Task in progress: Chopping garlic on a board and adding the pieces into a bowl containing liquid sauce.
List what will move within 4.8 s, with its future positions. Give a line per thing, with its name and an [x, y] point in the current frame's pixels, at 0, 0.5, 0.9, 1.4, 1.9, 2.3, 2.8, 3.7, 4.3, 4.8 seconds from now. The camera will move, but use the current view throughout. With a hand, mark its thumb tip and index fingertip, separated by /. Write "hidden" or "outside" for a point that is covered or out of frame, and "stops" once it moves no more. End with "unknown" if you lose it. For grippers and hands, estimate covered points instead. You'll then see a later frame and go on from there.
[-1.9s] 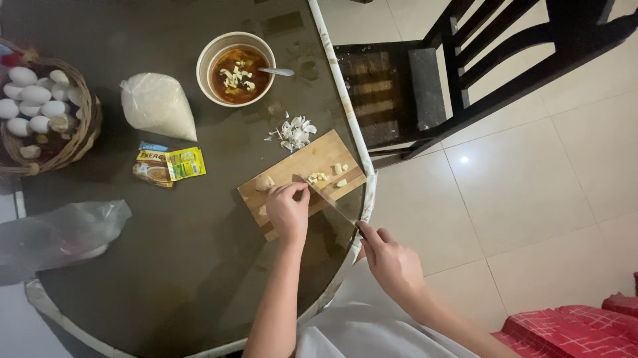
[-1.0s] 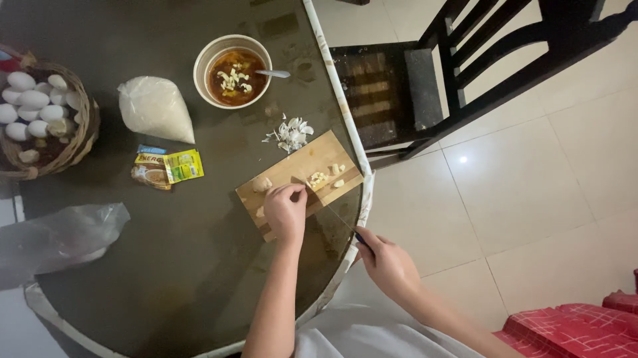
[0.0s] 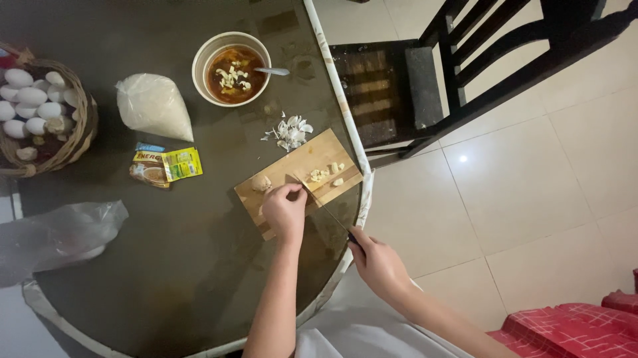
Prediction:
black-handled kitchen knife: [338, 221] [351, 215] [360, 220] [343, 220] [330, 211] [310, 157] [296, 102] stops
pile of chopped garlic: [318, 175] [318, 175] [315, 177] [310, 179] [301, 168] [274, 111] [243, 76] [236, 70] [238, 78] [238, 76]
left hand: [302, 189]/[298, 187] [303, 185]/[290, 175] [306, 185]/[302, 171] [307, 186]/[307, 168] [299, 174]/[296, 159] [273, 118]/[266, 100] [248, 76]/[239, 68] [247, 67]/[228, 52] [236, 81]/[206, 63] [238, 86]/[203, 64]
right hand: [353, 246]/[352, 229] [368, 239]/[365, 222] [377, 248]/[372, 243] [361, 236]/[352, 232] [348, 223]/[339, 221] [328, 165]/[320, 164] [309, 113]/[306, 110] [306, 117]/[302, 117] [309, 118]/[306, 117] [312, 116]/[306, 119]

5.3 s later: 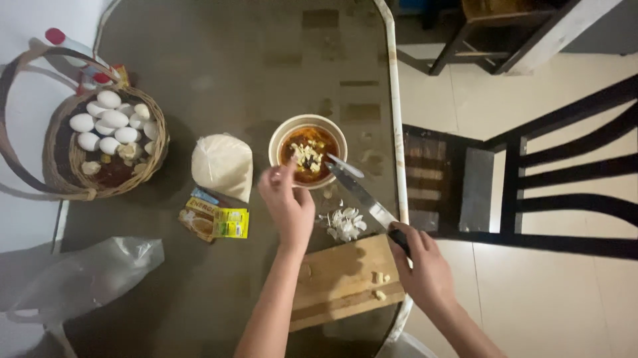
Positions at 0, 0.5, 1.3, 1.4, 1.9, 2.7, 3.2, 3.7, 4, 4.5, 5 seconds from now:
black-handled kitchen knife: [379, 212] [413, 252] [416, 284] [422, 291] [423, 307] [416, 313] [424, 314] [416, 323] [403, 332] [399, 332] [385, 337]
pair of peeled garlic cloves: [380, 277] [380, 277] [380, 277] [380, 277] [380, 277] [380, 277] [378, 283] [367, 278] [365, 288] stops
left hand: [301, 189]/[294, 160] [358, 261]/[358, 228] [352, 266]/[347, 246] [351, 266]/[348, 247] [354, 252]/[353, 238] [348, 256]/[352, 241] [379, 277]/[369, 267] [364, 274]/[362, 262] [361, 282]/[357, 270] [359, 280]/[356, 269] [352, 279]/[354, 271]
right hand: [397, 248]/[398, 223] [433, 291]/[439, 273] [432, 316]/[433, 296] [441, 325]/[442, 307] [444, 334]/[433, 320] [440, 333]/[426, 318] [440, 342]/[430, 327] [432, 352]/[424, 336] outside/[414, 348] outside/[414, 351] outside/[397, 357]

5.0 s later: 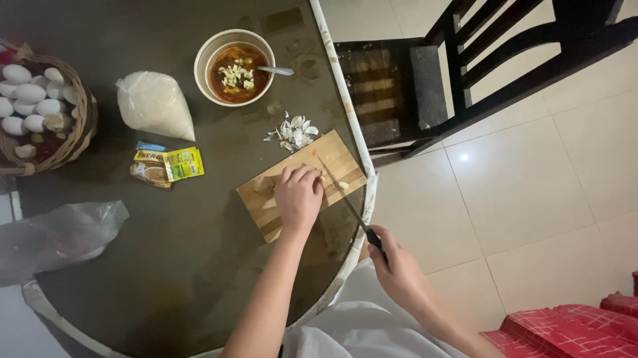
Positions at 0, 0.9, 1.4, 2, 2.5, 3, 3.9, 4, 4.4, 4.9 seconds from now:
black-handled kitchen knife: [357, 216] [360, 221] [357, 222] [358, 218] [356, 219] [349, 218] [347, 212] [346, 214] [352, 217] [342, 210]
right hand: [372, 246]/[372, 229] [369, 247]/[369, 226] [370, 250]/[367, 229] [374, 249]/[371, 232] [371, 248]/[368, 230] [362, 244]/[360, 223] [361, 241]/[359, 221] [359, 240]/[358, 221] [365, 242]/[363, 220] [355, 236]/[355, 216]

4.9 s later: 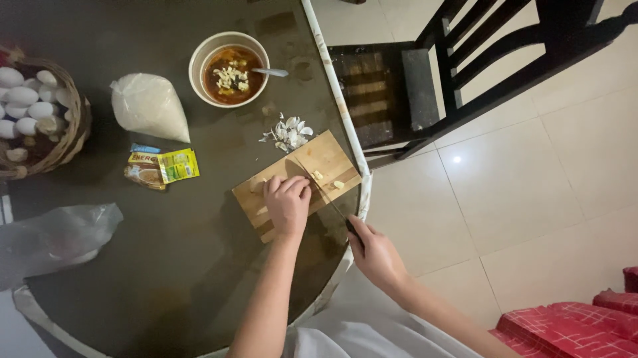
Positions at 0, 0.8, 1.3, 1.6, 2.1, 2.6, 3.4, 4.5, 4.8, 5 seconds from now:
black-handled kitchen knife: [338, 211] [339, 216] [342, 218] [341, 218] [345, 217] [350, 209] [333, 215] [284, 108] [282, 104] [283, 102]
pair of peeled garlic cloves: [315, 177] [317, 177] [316, 177] [317, 178] [318, 177] [316, 179] [305, 181] [235, 82] stops
left hand: [308, 185]/[306, 182] [306, 187]/[305, 183] [306, 189]/[304, 184] [305, 190]/[304, 184] [306, 190]/[303, 184] [314, 183]/[310, 182] [303, 189]/[296, 176] [242, 75]/[237, 72] stops
right hand: [351, 236]/[350, 217] [354, 241]/[353, 223] [358, 244]/[355, 224] [357, 242]/[354, 224] [361, 242]/[358, 223] [364, 235]/[363, 218] [351, 234]/[344, 226] [300, 121]/[297, 118] [298, 116]/[295, 113] [299, 115]/[295, 111]

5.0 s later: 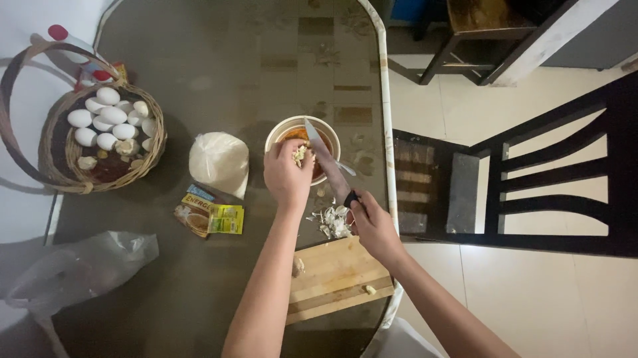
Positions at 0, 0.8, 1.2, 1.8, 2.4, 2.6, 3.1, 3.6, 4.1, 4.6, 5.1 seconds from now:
black-handled kitchen knife: [340, 185] [399, 214] [405, 256] [380, 296] [375, 313] [374, 310] [374, 311] [375, 319] [377, 316] [376, 308] [370, 299]
single peeled garlic clove: [370, 289] [370, 289] [362, 266] [346, 262] [343, 258] [345, 259] [344, 259] [345, 256] [349, 259] stops
left hand: [309, 152]/[302, 144] [366, 256]/[364, 250] [358, 271]/[361, 268] [345, 257]/[343, 255] [340, 255]/[340, 251] [342, 256]/[341, 252] [342, 256]/[341, 253] [339, 255]/[338, 251] [342, 256]/[341, 253] stops
right hand: [353, 204]/[348, 195] [414, 239]/[409, 225] [419, 284]/[414, 270] [392, 331]/[393, 313] [385, 344]/[383, 318] [384, 342]/[383, 318] [384, 341]/[383, 316] [385, 346]/[383, 322] [385, 349]/[383, 324] [382, 337]/[383, 314] [377, 328]/[378, 304]

